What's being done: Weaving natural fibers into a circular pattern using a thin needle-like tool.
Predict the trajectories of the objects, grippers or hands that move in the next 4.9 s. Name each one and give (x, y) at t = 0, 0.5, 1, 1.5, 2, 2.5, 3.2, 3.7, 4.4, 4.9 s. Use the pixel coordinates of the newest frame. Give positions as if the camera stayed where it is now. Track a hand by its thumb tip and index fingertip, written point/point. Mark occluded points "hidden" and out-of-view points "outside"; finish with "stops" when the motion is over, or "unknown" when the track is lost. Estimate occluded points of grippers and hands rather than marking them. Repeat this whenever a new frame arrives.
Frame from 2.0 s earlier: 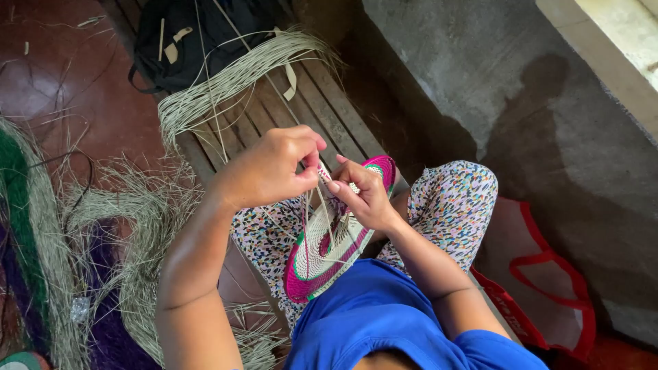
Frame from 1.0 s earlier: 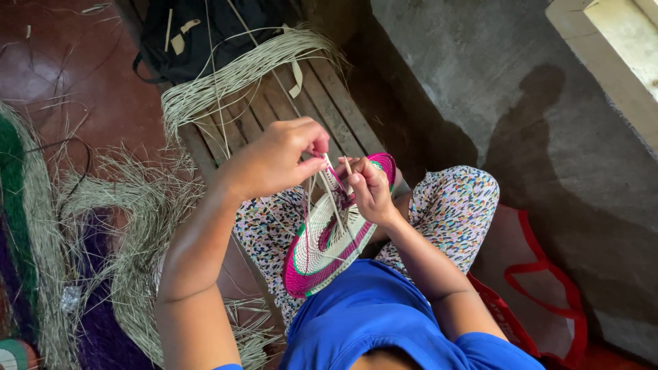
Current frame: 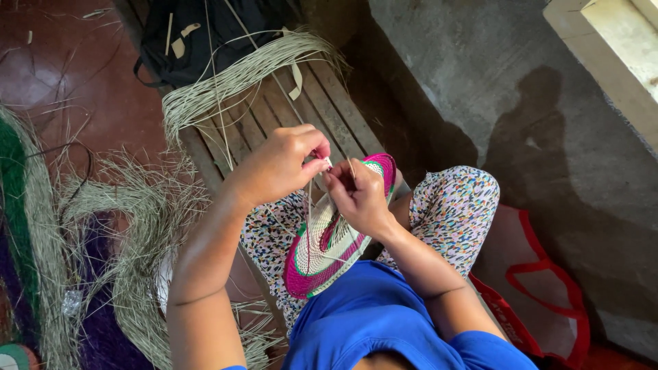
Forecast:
thin wooden needle tool: (351, 168) (366, 173) (333, 175) (329, 175) (329, 174) (332, 177) (327, 175) (324, 173) (324, 176) (323, 180)
left hand: (325, 163)/(319, 160) (323, 170)/(316, 155) (317, 155)/(315, 157) (318, 156)/(317, 159) (318, 157)/(317, 161) (316, 158)/(324, 159) (337, 183)/(331, 178) (317, 177)/(307, 172) (314, 171)/(304, 170) (313, 165)/(304, 170)
right hand: (326, 176)/(331, 179) (338, 192)/(344, 196) (340, 179)/(343, 183) (335, 184)/(343, 196) (334, 183)/(341, 195) (334, 179)/(339, 186) (334, 177)/(337, 181) (327, 179)/(334, 186) (327, 183)/(336, 190) (327, 186)/(336, 194)

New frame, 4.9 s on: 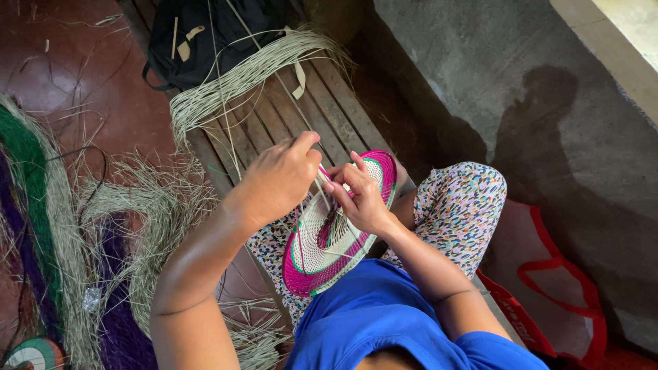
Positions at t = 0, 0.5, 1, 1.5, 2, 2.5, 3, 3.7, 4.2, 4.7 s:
round woven mat, cream with magenta and green rings: (336, 225) (336, 225) (335, 225) (337, 225) (341, 226) (350, 226) (356, 226) (352, 206) (358, 209) (358, 209)
thin wooden needle tool: (323, 179) (328, 181) (365, 164) (355, 158) (356, 171) hidden hidden (396, 145) (392, 136) (385, 141)
left hand: (311, 164)/(302, 169) (305, 163)/(298, 165) (312, 167)/(303, 167) (321, 167)/(316, 162) (324, 162)/(333, 161) (347, 169)/(357, 168) (372, 168)/(369, 166) (365, 125)/(374, 107) (379, 128)/(388, 114) (380, 130)/(390, 117)
right hand: (326, 185)/(336, 192) (331, 188)/(339, 195) (367, 169)/(363, 175) (327, 172)/(329, 178) (348, 182)/(349, 186) (386, 209)/(396, 179) (446, 164)/(445, 181) (386, 153)/(384, 162) (390, 147)/(382, 161) (386, 147)/(385, 169)

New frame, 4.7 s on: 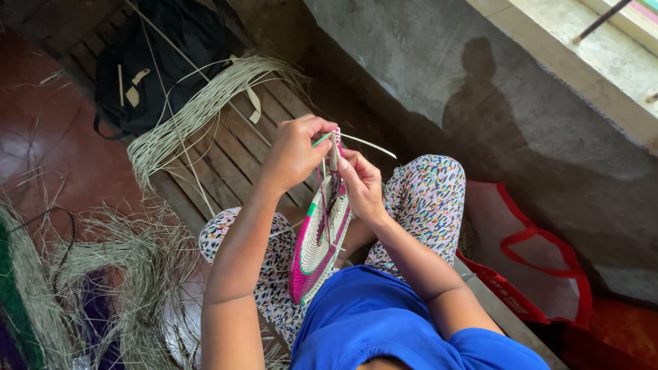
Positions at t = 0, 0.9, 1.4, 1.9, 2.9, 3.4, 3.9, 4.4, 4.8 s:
round woven mat, cream with magenta and green rings: (325, 224) (325, 228) (325, 229) (323, 228) (322, 231) (319, 236) stops
thin wooden needle tool: (337, 153) (339, 153) (337, 153) (332, 151) (331, 155) (325, 161) (323, 164) stops
left hand: (330, 143)/(336, 130) (331, 149)/(338, 136) (331, 150)/(336, 137) (323, 145)/(329, 137) (320, 148)/(328, 147) (318, 145)/(327, 140) (334, 166)/(331, 159) (311, 157)/(310, 154) (309, 156)/(310, 155)
right hand: (339, 159)/(343, 180) (338, 158)/(343, 175) (338, 156)/(344, 167) (331, 157)/(337, 170) (330, 156)/(338, 172) (323, 166)/(332, 180) (321, 169)/(330, 181) (321, 172)/(331, 186) (325, 172)/(333, 186)

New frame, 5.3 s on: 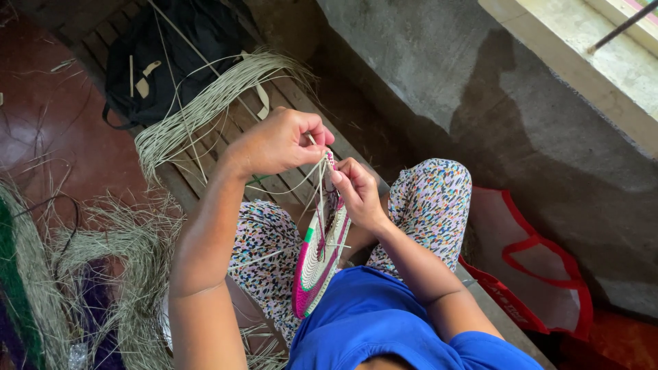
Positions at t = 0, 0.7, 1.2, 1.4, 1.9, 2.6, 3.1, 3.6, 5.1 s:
thin wooden needle tool: (331, 168) (332, 167) (331, 169) (332, 171) (341, 169) (356, 152) (350, 176) (357, 183) (335, 163)
left hand: (321, 154)/(320, 154) (321, 152)/(319, 152) (324, 153)/(320, 153) (324, 155)/(318, 153) (324, 157)/(317, 154) (334, 157)/(327, 154) (318, 154)/(329, 142) (323, 180)/(332, 157) (313, 145)/(310, 144)
right hand: (334, 172)/(341, 187) (335, 172)/(341, 186) (333, 173)/(340, 186) (333, 174)/(340, 187) (343, 175)/(344, 189) (330, 167)/(335, 170) (334, 189)/(339, 194) (337, 195)/(340, 198) (338, 170)/(341, 180)

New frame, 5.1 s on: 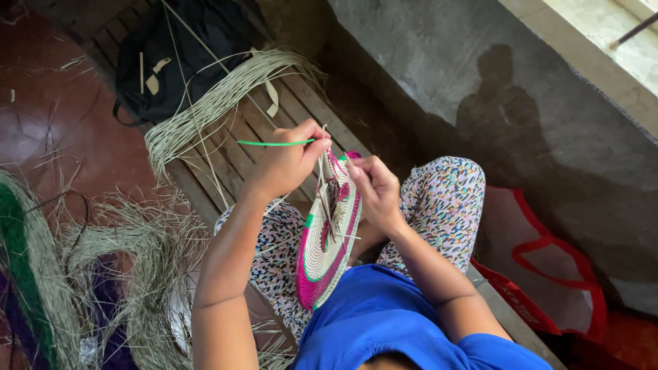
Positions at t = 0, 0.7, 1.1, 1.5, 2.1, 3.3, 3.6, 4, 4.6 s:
thin wooden needle tool: (347, 160) (337, 164) (340, 164) (339, 161) (327, 158) (323, 160) (324, 161) (325, 162) (341, 162)
left hand: (327, 142)/(323, 141) (337, 141)/(330, 141) (339, 143)/(334, 143) (341, 146)/(334, 146) (324, 161)/(323, 186) (314, 151)/(314, 153) (313, 148)/(313, 150) (315, 149)/(314, 151) (322, 149)/(319, 150)
right hand: (351, 167)/(354, 178) (339, 170)/(345, 184) (342, 170)/(349, 185) (342, 164)/(348, 173) (327, 161)/(336, 171) (325, 165)/(335, 174) (326, 165)/(336, 175) (328, 167)/(339, 177) (344, 166)/(347, 178)

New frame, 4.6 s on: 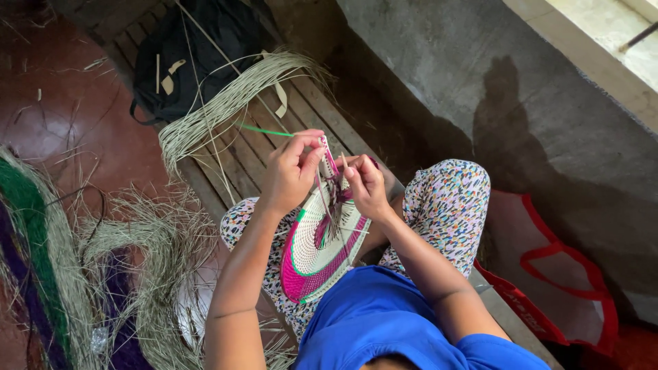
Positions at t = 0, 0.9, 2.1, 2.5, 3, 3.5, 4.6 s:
round woven mat, cream with magenta and green rings: (328, 231) (331, 231) (366, 246) (369, 276) (347, 252) (362, 217) (365, 218)
thin wooden needle tool: (343, 161) (358, 170) (374, 174) (373, 198) (349, 181) (379, 149) (384, 148)
left hand: (323, 148)/(321, 149) (336, 151)/(318, 152) (349, 204)/(347, 179) (345, 224)/(344, 214) (325, 168)/(319, 162) (356, 133)/(347, 136) (359, 155)/(353, 148)
right hand: (346, 166)/(349, 177) (338, 184)/(340, 188) (344, 188)/(340, 165) (346, 209)/(341, 190) (323, 194)/(321, 173) (354, 168)/(362, 153) (360, 160)/(366, 148)

